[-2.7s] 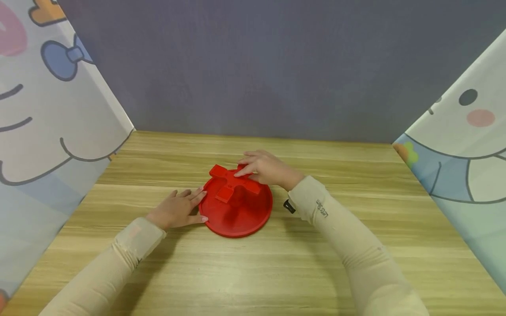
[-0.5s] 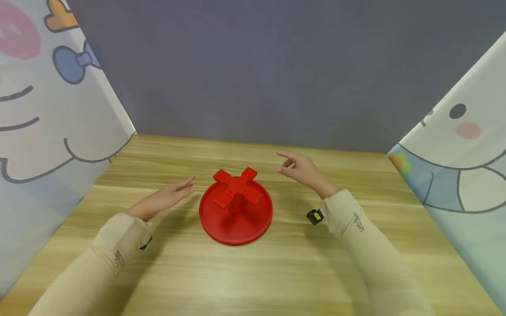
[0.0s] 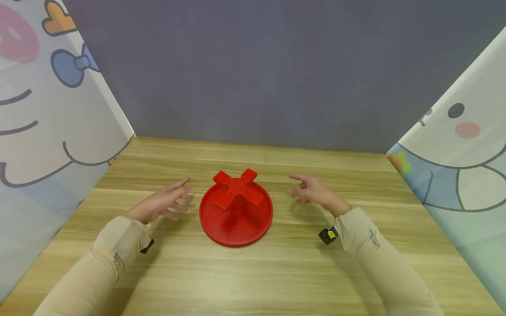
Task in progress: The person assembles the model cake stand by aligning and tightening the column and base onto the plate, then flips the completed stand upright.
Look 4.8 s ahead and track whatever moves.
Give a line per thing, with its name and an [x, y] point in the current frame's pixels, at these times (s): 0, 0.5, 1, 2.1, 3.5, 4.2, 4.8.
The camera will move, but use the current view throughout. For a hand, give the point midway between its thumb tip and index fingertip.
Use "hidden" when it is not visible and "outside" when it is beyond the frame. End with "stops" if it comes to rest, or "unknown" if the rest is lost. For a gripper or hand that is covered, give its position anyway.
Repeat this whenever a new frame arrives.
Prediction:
red round plate: [236, 219] [236, 219] [236, 219] [237, 216] [239, 213] [241, 195] [238, 187]
red cross-shaped base with column: [237, 187] [237, 187] [237, 187] [237, 187] [244, 176] [245, 157] [239, 148]
left hand: [185, 185] [191, 193] [193, 198] [204, 206] [204, 203] [202, 184] [197, 176]
right hand: [291, 185] [285, 200] [275, 207] [266, 207] [270, 207] [276, 190] [273, 190]

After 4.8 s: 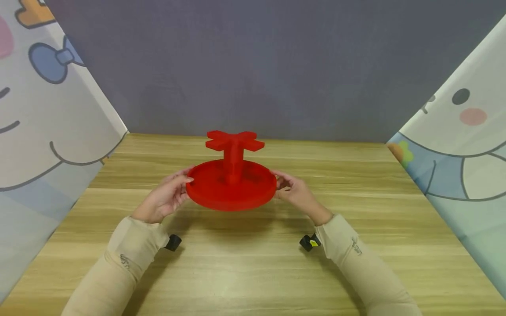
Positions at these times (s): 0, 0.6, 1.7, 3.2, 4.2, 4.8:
red round plate: [232, 186] [230, 186] [245, 168] [240, 173] stops
red cross-shaped base with column: [234, 143] [231, 143] [247, 134] hidden [245, 211] [246, 212]
left hand: [191, 174] [189, 176] [198, 170] [197, 159] [201, 163] [202, 165]
right hand: [271, 186] [268, 189] [286, 172] [280, 163] [281, 167] [281, 169]

